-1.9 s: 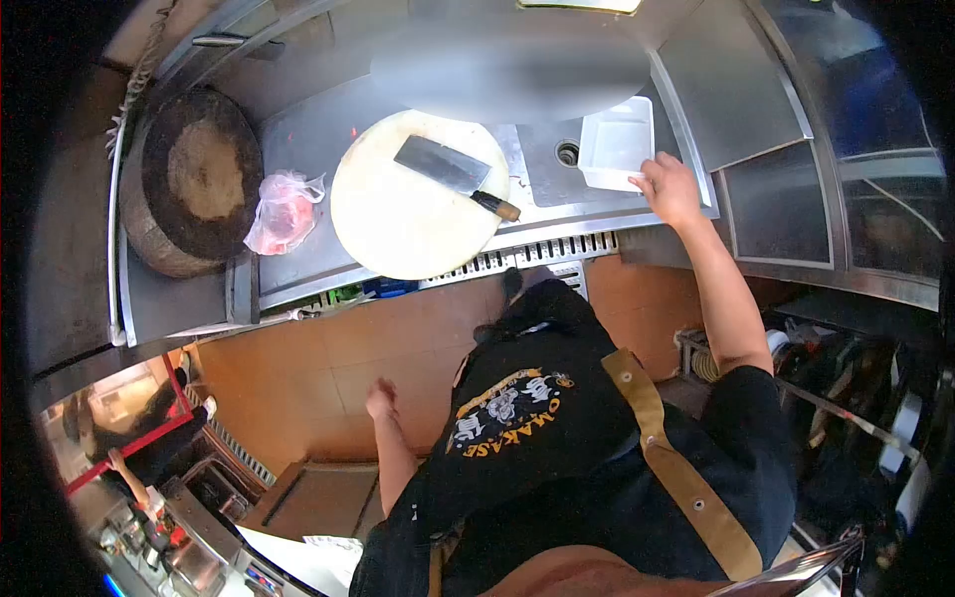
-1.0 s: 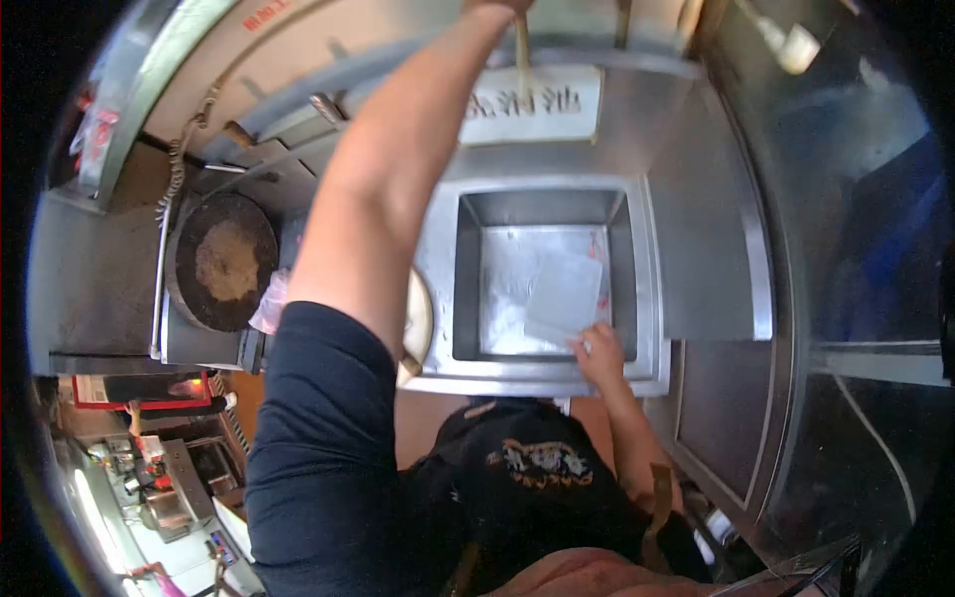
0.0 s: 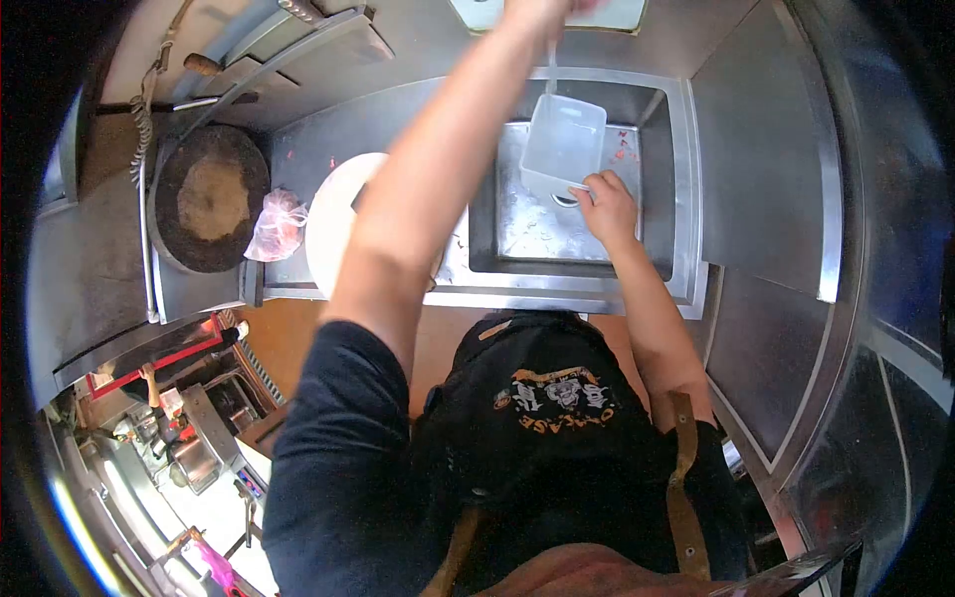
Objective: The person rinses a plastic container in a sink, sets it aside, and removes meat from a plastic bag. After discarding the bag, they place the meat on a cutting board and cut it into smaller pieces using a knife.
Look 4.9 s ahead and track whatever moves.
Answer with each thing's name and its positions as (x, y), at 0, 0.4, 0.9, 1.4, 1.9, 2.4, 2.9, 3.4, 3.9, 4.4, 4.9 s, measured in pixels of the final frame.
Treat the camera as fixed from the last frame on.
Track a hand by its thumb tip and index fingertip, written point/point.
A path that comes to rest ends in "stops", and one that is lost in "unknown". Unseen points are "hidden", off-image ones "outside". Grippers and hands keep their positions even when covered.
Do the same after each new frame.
clear plastic container: (564, 143) (571, 176) (541, 186) (532, 173) (480, 213) (334, 164) (295, 147) stops
steel cleaver: (391, 228) (391, 228) (391, 228) (391, 228) (391, 228) (391, 228) (390, 221) (403, 210) (406, 205) (388, 206) (388, 206)
thin plastic bag: (276, 225) (276, 225) (276, 225) (276, 225) (276, 225) (276, 225) (272, 226) (256, 241) (282, 223) (275, 249) (290, 264)
slab of raw pork: (273, 231) (273, 231) (273, 231) (273, 231) (273, 231) (273, 231) (271, 230) (256, 249) (281, 229) (277, 260) (297, 279)
left hand: outside (552, 113)/(559, 117) (523, 171)/(528, 187) (538, 187)/(517, 189) (505, 243)/(501, 209) (290, 199)/(287, 202) (267, 223)/(257, 221) (261, 258)/(261, 254) (289, 236)/(279, 229) (273, 258)/(273, 255) (282, 288)/(289, 282)
right hand: (574, 192)/(586, 190) (574, 204)/(585, 199) (550, 185)/(561, 179) unknown

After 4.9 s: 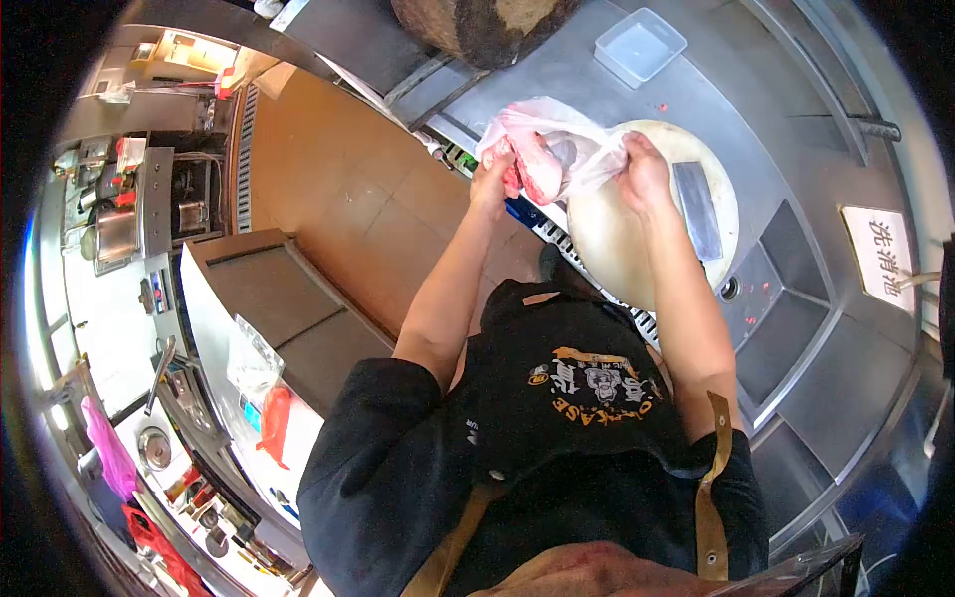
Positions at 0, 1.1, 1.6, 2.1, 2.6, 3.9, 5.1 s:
steel cleaver: (697, 216) (697, 216) (697, 216) (697, 216) (697, 216) (706, 231) (705, 253)
thin plastic bag: (555, 146) (760, 342) (648, 489) (428, 585) hidden hidden hidden
slab of raw pork: (530, 161) (629, 174) (622, 160) (622, 160) hidden (617, 158) (610, 147)
left hand: (508, 154)/(507, 150) (612, 163)/(610, 173) (606, 276)/(600, 268) (590, 387)/(584, 370) (650, 333)/(647, 316) (628, 229)/(627, 176) (638, 186)/(624, 161)
right hand: (622, 135)/(615, 133) (775, 401)/(773, 397) (609, 515)/(611, 513) (403, 595)/(400, 594) (517, 505)/(516, 503) (704, 287)/(712, 274) (714, 311)/(715, 295)

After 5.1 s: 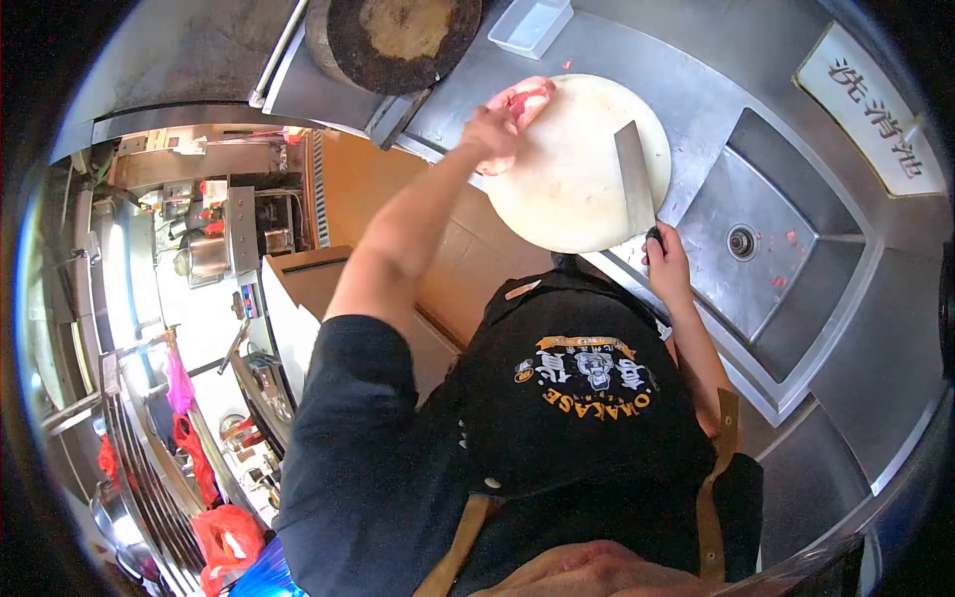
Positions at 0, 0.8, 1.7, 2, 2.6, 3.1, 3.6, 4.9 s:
steel cleaver: (636, 184) (625, 139) (623, 145) (617, 123) (631, 142) (654, 157) (649, 151) (587, 133)
slab of raw pork: (513, 115) (577, 171) (561, 143) (577, 142) (576, 137) (585, 140) (586, 134) (591, 127)
left hand: (517, 136)/(509, 121) (556, 201)/(549, 169) (533, 151)/(539, 111) (551, 156)/(545, 117) (552, 117)/(543, 93) (543, 109)/(537, 99) (552, 138)/(558, 117) (555, 155)/(557, 131)
right hand: (647, 240)/(650, 224) (635, 182)/(640, 186) (619, 193)/(620, 203) (613, 173)/(617, 178) (623, 179)/(630, 190) (650, 196)/(649, 206) (639, 197)/(648, 203) (588, 193)/(607, 179)

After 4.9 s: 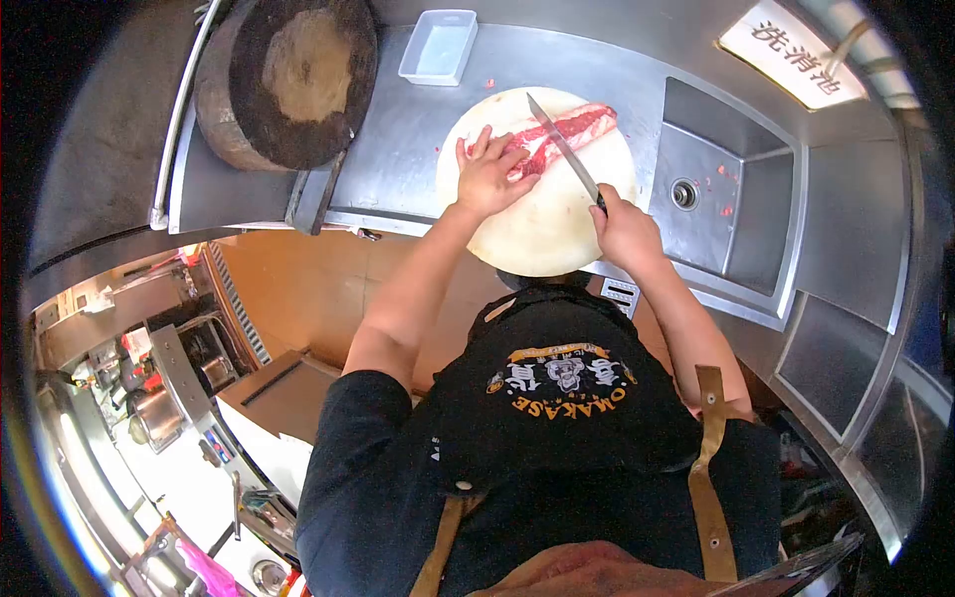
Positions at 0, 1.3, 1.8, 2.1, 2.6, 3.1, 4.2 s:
steel cleaver: (564, 149) (578, 178) (621, 224) (620, 219) (617, 213) (611, 206) (567, 187)
slab of raw pork: (545, 140) (533, 146) (522, 179) (525, 171) (513, 177) (516, 188) (506, 178)
left hand: (534, 181)/(525, 155) (528, 181)/(523, 156) (515, 214)/(504, 188) (515, 167)/(501, 173) (498, 191)/(500, 171) (509, 218)/(520, 192) (493, 177)/(478, 170)
right hand: (595, 210)/(604, 190) (606, 230)/(613, 219) (645, 279)/(652, 266) (642, 272)/(650, 260) (642, 264)/(646, 258) (637, 256)/(643, 249) (607, 249)/(609, 231)

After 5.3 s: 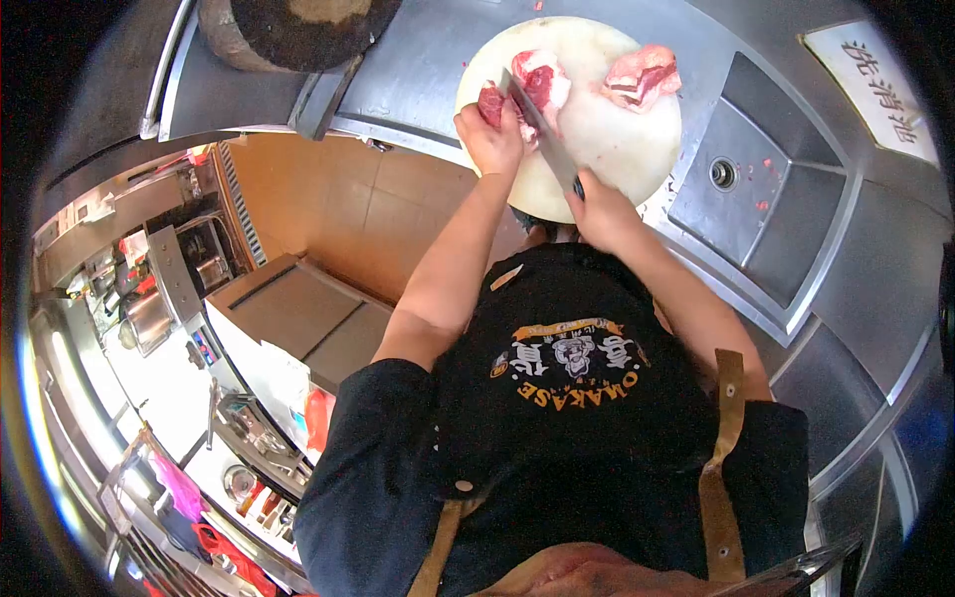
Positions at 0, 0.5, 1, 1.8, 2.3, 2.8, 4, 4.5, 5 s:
steel cleaver: (540, 131) (540, 137) (611, 206) (627, 190) (622, 178) (624, 180) (603, 164) stops
slab of raw pork: (537, 90) (543, 96) (543, 96) (503, 105) (494, 105) (520, 133) (502, 134) (505, 128) (523, 135)
chunk of raw pork: hidden (491, 119) outside (581, 53) stops
left hand: (510, 106)/(486, 108) (475, 103)/(467, 108) (575, 2)/outside (484, 90)/(477, 80) (465, 100)/(475, 93) (515, 175)/(500, 134) (457, 140)/(504, 125) (480, 126)/(478, 107) (525, 158)/(542, 117)
right hand: (569, 192)/(579, 171) (571, 198)/(577, 177) (655, 276)/(659, 254) (657, 255)/(660, 236) (657, 238)/(657, 230) (655, 240)/(655, 227) (625, 233)/(633, 206) (627, 235)/(634, 216) (628, 236)/(636, 218)

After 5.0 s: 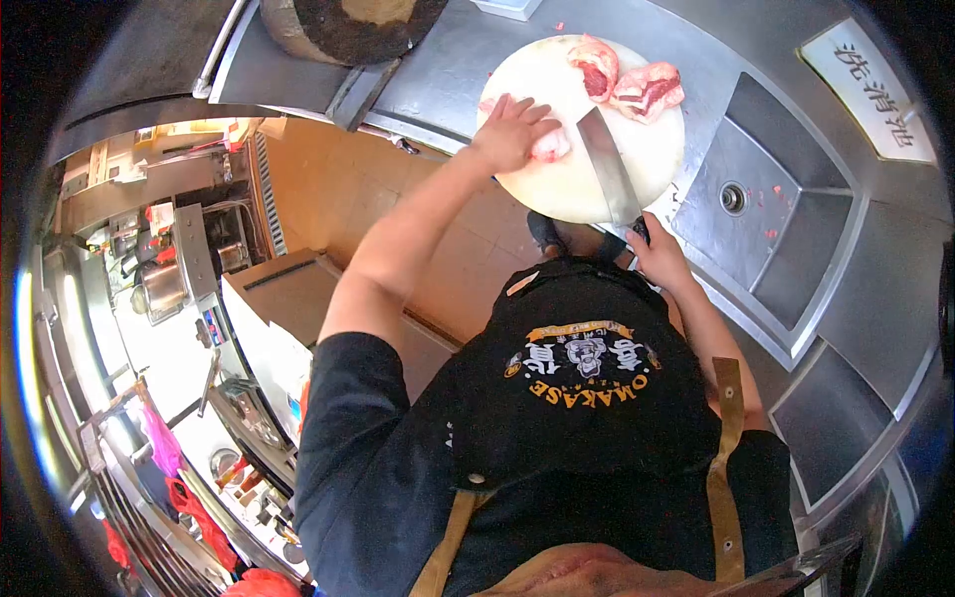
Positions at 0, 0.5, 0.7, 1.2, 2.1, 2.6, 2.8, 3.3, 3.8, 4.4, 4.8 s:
steel cleaver: (610, 170) (610, 171) (609, 170) (609, 169) (565, 157) (616, 155) (619, 163) (561, 132) (524, 100) (530, 107) (593, 156)
slab of raw pork: (534, 134) (531, 135) (530, 132) (550, 126) (537, 132) (542, 127) (555, 114) (549, 118) (541, 123) (547, 122) (538, 141)
small pink pork piece: hidden hidden hidden hidden hidden hidden hidden hidden hidden (558, 104) (622, 150)
left hand: (536, 159)/(554, 122) (521, 112)/(539, 104) (508, 112)/(528, 98) (542, 143)/(558, 110) (553, 165)/(552, 152) (581, 163)/(548, 124) (561, 160)/(561, 119) (541, 139)/(542, 128) (543, 136)/(539, 130) (544, 136)/(539, 126) (544, 141)/(519, 123)
right hand: (628, 233)/(637, 220) (627, 234)/(635, 217) (624, 233)/(633, 220) (625, 232)/(632, 216) (602, 221)/(608, 203) (644, 217)/(649, 203) (647, 222)/(650, 208) (606, 185)/(610, 178) (561, 141)/(569, 137) (563, 144)/(569, 138) (643, 212)/(648, 198)

